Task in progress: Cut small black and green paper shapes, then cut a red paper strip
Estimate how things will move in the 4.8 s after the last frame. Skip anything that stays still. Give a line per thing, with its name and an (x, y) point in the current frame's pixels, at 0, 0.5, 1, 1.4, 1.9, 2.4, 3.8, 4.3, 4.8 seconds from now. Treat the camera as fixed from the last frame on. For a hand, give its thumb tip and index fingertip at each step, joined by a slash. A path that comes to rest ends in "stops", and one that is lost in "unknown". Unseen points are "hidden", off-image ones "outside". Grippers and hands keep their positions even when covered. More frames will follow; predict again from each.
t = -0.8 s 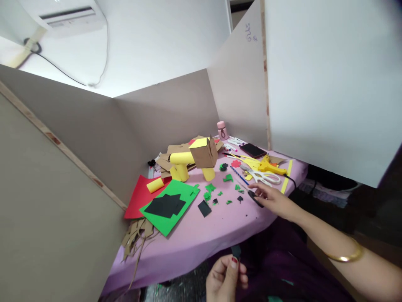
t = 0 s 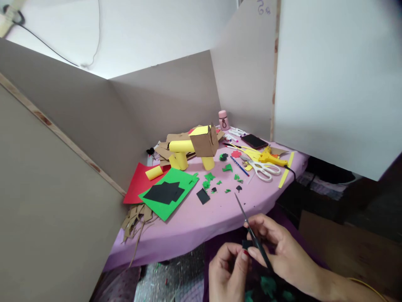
black-handled scissors: (254, 237) (255, 233) (254, 234) (253, 235) (254, 234) (253, 240) (254, 267) stops
small black paper cutout: (247, 246) (249, 245) (249, 247) (249, 251) (251, 257) (249, 252) (230, 241) (233, 239) (233, 239)
left hand: (248, 251)/(248, 261) (249, 252)/(249, 264) (248, 250)/(248, 257) (248, 253)/(246, 260) (252, 253)/(249, 260) (247, 251)/(247, 260) (235, 247)/(232, 252) stops
right hand: (247, 251)/(246, 228) (251, 249)/(246, 224) (251, 253)/(246, 226) (250, 256)/(244, 231) (249, 250)/(245, 229) (250, 257)/(244, 236) (255, 296)/(238, 265) (253, 289)/(244, 273) (251, 283)/(246, 275)

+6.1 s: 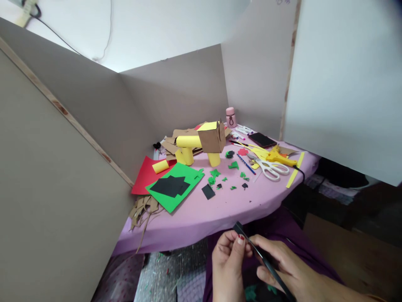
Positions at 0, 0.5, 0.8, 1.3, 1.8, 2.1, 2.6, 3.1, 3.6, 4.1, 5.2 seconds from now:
small black paper cutout: (239, 229) (238, 229) (239, 231) (239, 230) (241, 235) (242, 236) (242, 236) (243, 237) (242, 237) (242, 238) (245, 243)
left hand: (243, 236)/(240, 240) (243, 236)/(240, 242) (241, 237)/(239, 242) (244, 237)/(242, 247) (245, 240)/(242, 250) (245, 240)/(240, 249) (243, 238)/(240, 245) (245, 239)/(243, 248) (244, 240)/(240, 246) (240, 236)/(241, 245) (241, 240)/(240, 250)
right hand: (256, 271)/(250, 264) (256, 273)/(248, 265) (256, 272)/(247, 261) (256, 271)/(239, 252) (257, 277)/(244, 255) (257, 274)/(245, 256) (257, 274)/(250, 267) (257, 277)/(250, 269) unknown

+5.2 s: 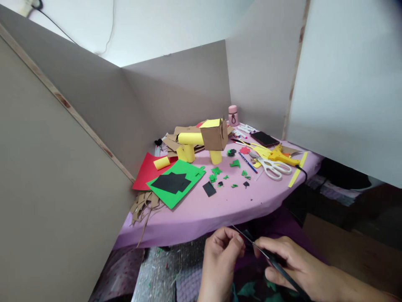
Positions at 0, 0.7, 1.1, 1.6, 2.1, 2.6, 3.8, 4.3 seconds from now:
black-handled scissors: (267, 256) (258, 220) (258, 200) (255, 194) (248, 184) stops
small black paper cutout: (246, 240) (241, 206) (242, 189) (238, 185) (236, 186) (245, 200) (251, 222) (252, 222)
left hand: (242, 237)/(241, 246) (240, 205)/(240, 210) (242, 190)/(242, 193) (237, 183)/(239, 187) (239, 184)/(238, 189) (246, 202)/(245, 201) (247, 225)/(255, 218) (249, 226)/(253, 221)
right hand: (263, 272)/(253, 256) (253, 230)/(253, 228) (253, 207)/(260, 210) (249, 201)/(253, 203) (254, 195)/(244, 181) (248, 198)/(249, 211) (250, 218)/(255, 231) (251, 217)/(256, 231)

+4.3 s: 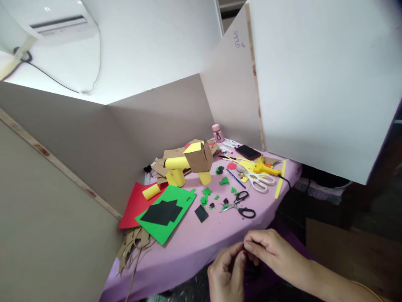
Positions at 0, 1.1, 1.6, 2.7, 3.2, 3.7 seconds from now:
small black paper cutout: (244, 249) (246, 255) (247, 255) (249, 259) (247, 265) (244, 261)
left hand: (242, 254)/(245, 248) (244, 254)/(246, 256) (248, 259)/(247, 254) unknown
right hand: (242, 244)/(249, 259) (250, 257)/(253, 271) (249, 249)/(256, 262) (249, 251)/(259, 268) (249, 257)/(257, 272) (246, 262)/(248, 275)

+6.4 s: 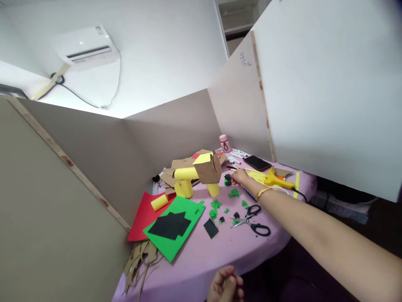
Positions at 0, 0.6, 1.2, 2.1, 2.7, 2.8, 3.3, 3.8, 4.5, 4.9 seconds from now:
black paper rectangle: (211, 228) (211, 228) (211, 226) (265, 277) (268, 271) (267, 269) (263, 266) (233, 229) stops
green paper flower: (213, 214) (213, 214) (213, 214) (213, 214) (213, 214) (213, 214) (216, 212) (219, 215) (241, 246) (240, 247)

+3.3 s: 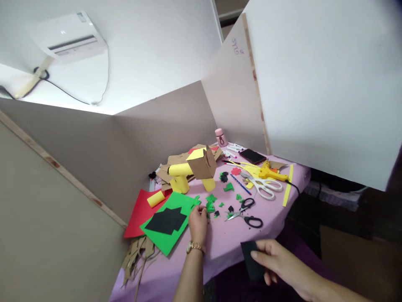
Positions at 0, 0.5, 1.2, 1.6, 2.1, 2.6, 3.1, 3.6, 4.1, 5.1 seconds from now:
black paper rectangle: (252, 259) (226, 224) stops
green paper flower: (210, 207) (212, 211) (233, 240) (231, 242) (234, 246) (235, 247) (234, 249) (235, 248) (236, 257) (242, 257)
left hand: (207, 206)/(204, 203) (208, 215)/(209, 217) (229, 250)/(237, 249) (233, 246)/(230, 245) (234, 247)/(237, 253) (235, 251)/(237, 253) (225, 249)/(229, 249) (229, 251)/(231, 250) (234, 256)/(231, 251) (231, 256)/(236, 261)
right hand: (247, 250)/(252, 263) (222, 215)/(221, 213) (229, 239)/(236, 248) (232, 244)/(239, 257) (235, 247)/(242, 260) (237, 249)/(244, 262) (235, 254)/(241, 263) (238, 253)/(233, 261) (236, 256)/(232, 261) (240, 256)/(247, 268)

